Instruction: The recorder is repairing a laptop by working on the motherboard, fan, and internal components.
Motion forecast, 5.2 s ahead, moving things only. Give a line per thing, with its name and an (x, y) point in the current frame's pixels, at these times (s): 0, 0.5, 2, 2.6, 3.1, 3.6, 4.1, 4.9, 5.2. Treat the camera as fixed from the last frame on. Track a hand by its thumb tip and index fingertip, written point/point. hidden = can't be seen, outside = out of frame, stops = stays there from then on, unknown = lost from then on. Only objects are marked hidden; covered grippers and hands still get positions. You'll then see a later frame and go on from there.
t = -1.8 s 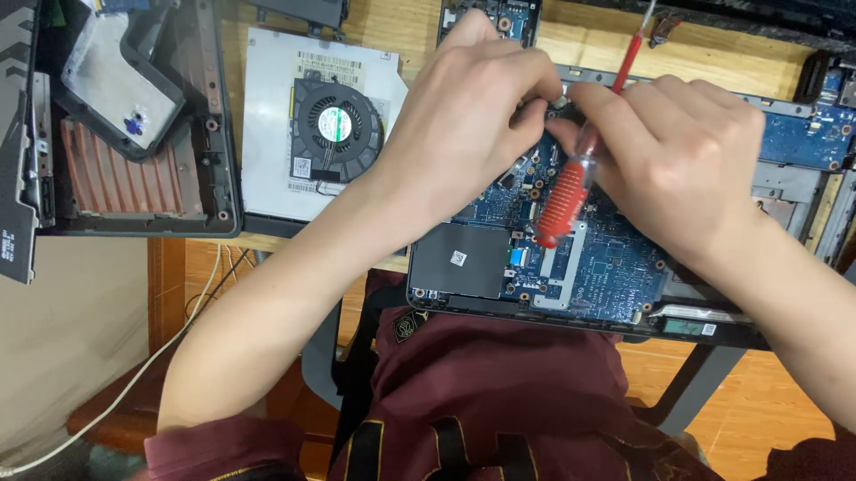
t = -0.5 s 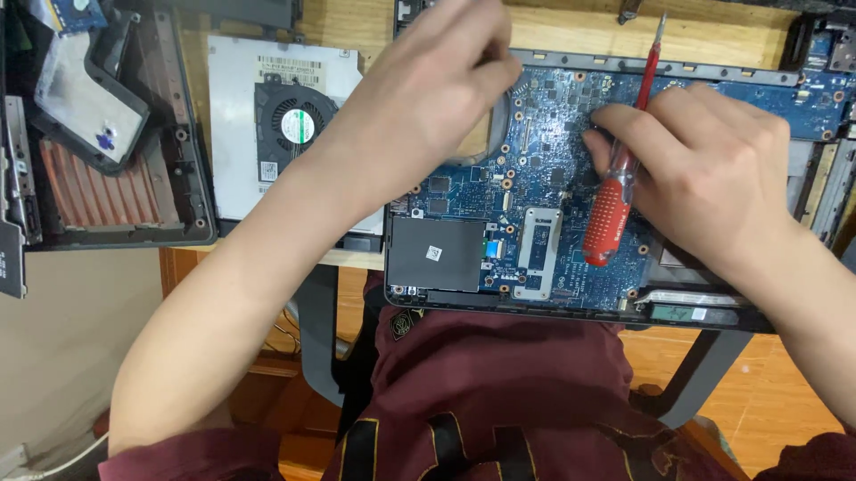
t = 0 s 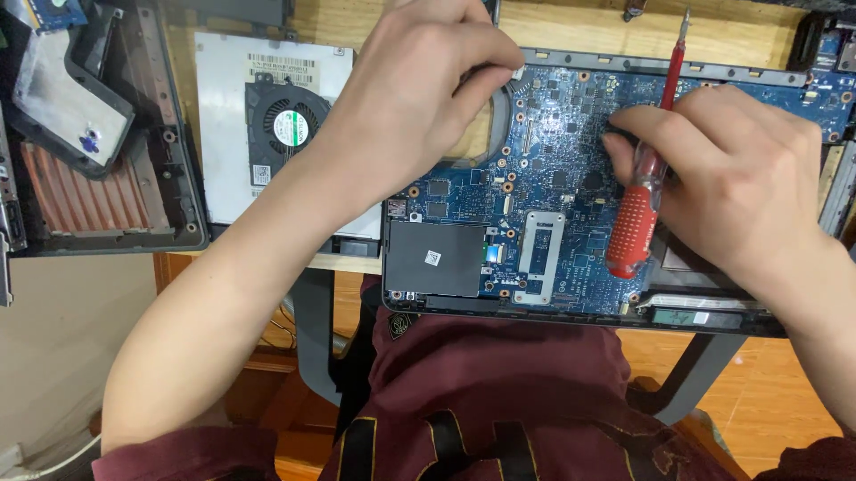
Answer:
red-handled screwdriver: (649, 166) (642, 167) (643, 173) (631, 172) (650, 153) (685, 147) (796, 107) (727, 81) (670, 59)
black display cable: hidden hidden hidden hidden hidden hidden (456, 164) (447, 69) (447, 70)
left hand: (501, 75)/(505, 63) (499, 69)/(511, 55) (483, 70)/(495, 62) (508, 77)/(512, 60) (469, 78)/(482, 60) (501, 81)/(497, 66) (460, 116)/(463, 103) (460, 73)/(461, 50) (456, 80)/(457, 58)
right hand: (610, 144)/(628, 130) (602, 150)/(617, 135) (602, 152)/(614, 137) (596, 151)/(613, 142) (626, 134)/(642, 124) (630, 141)/(645, 82) (730, 96)/(755, 75) (531, 105)/(536, 73) (500, 89)/(510, 87)

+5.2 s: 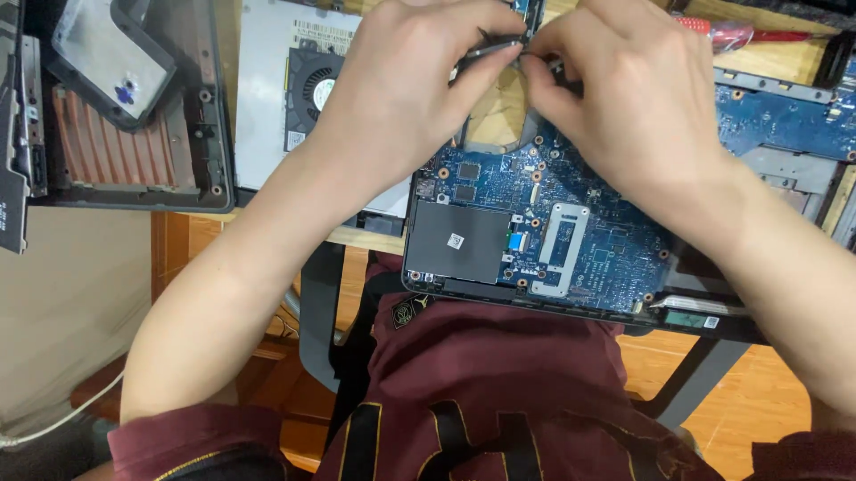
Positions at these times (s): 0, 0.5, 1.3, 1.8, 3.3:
black display cable: (492, 47) (531, 55) (579, 48) (562, 54) (620, 54)
left hand: (502, 56)/(505, 35) (525, 39)/(504, 20) (532, 69)/(531, 47) (501, 80)/(502, 63) (529, 45)/(537, 29)
right hand: (541, 71)/(552, 70) (530, 86)/(555, 75) (599, 57)/(619, 67) (600, 72)/(596, 61) (603, 78)/(603, 55)

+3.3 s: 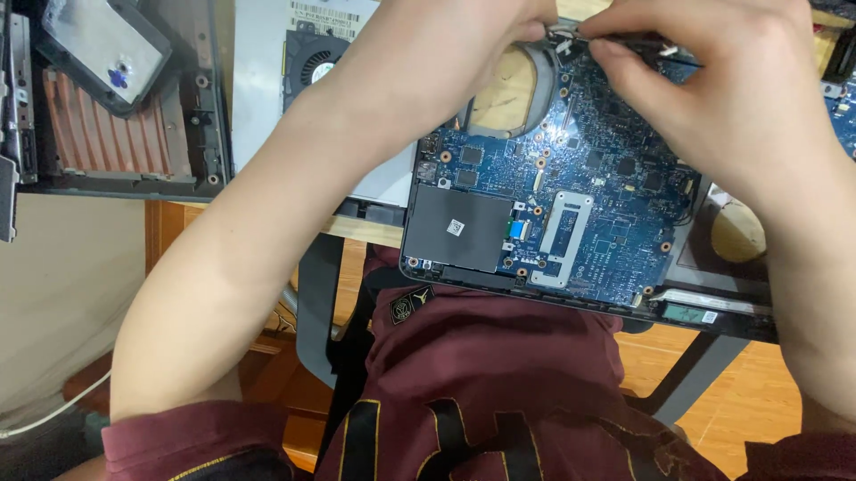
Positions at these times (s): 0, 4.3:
black display cable: (622, 40) (578, 56)
left hand: (530, 30)/(538, 15) (212, 40)/outside
right hand: (605, 64)/(606, 40) (826, 189)/(803, 195)

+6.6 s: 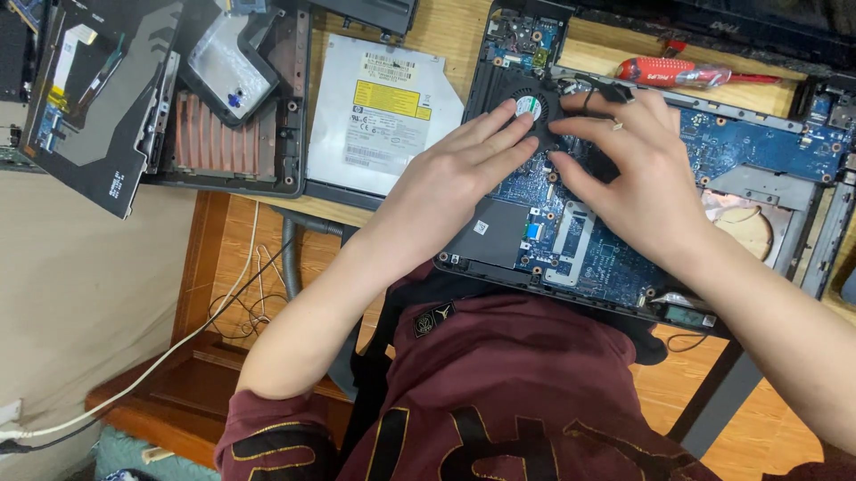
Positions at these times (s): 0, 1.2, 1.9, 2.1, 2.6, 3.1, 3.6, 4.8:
black cooling fan: (527, 112) (523, 114) (526, 114) (526, 112) (525, 111) (528, 110) (527, 115) (549, 100)
left hand: (489, 178)/(528, 137) (494, 178)/(521, 150) (472, 176)/(512, 152) (476, 170)/(511, 150) (484, 148)/(510, 115) (494, 144)/(514, 102) (500, 145)/(510, 112) (534, 169)/(545, 140)
right hand: (556, 164)/(562, 134) (557, 167)/(560, 152) (555, 170)/(560, 152) (557, 167)/(558, 147) (556, 159)/(550, 133) (577, 157)/(549, 123) (596, 154)/(561, 123) unknown

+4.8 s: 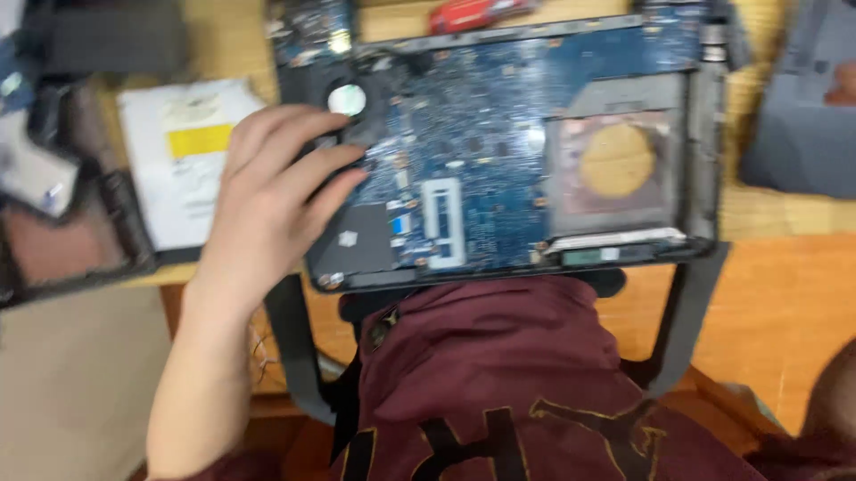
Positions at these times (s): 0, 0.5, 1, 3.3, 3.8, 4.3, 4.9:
red-handled screwdriver: (498, 9) (498, 9) (498, 9) (498, 9) (498, 9) (497, 15) (480, 32)
grey laptop palmrest panel: (809, 114) (809, 114) (820, 138) hidden (769, 87) (833, 66) (833, 66)
left hand: (364, 179)/(355, 149) (340, 179)/(344, 152) (328, 172)/(336, 155) (404, 108)/(401, 82) (501, 16)/outside (463, 40)/(453, 10) (406, 29)/(398, 26)

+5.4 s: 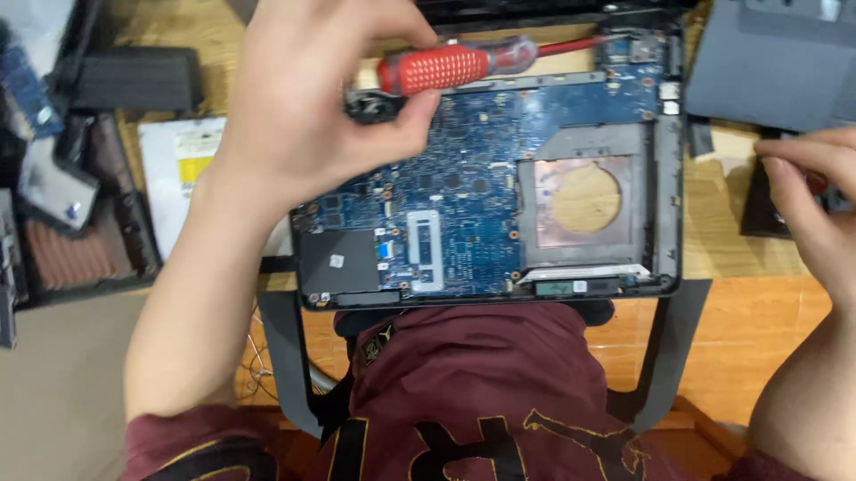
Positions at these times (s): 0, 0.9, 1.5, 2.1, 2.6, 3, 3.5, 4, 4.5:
red-handled screwdriver: (503, 56) (515, 339) (485, 345) (488, 338) (488, 347) (509, 359) (473, 342) (479, 348) (517, 300)
left hand: (407, 100)/(405, 56) (497, 373)/(501, 325) (496, 359)/(503, 342) (503, 353)/(502, 335) (502, 361)/(509, 330) (516, 365)/(524, 345) (501, 355)/(502, 343) (510, 361)/(513, 346) (566, 315)/(576, 305)
right hand: (770, 172)/(769, 160) (547, 342)/(546, 319) (545, 360)/(543, 333) (577, 364)/(581, 357) (541, 372)/(542, 352) (564, 359)/(568, 320) (766, 174)/(773, 158) (772, 167)/(779, 169) (596, 332)/(612, 313)

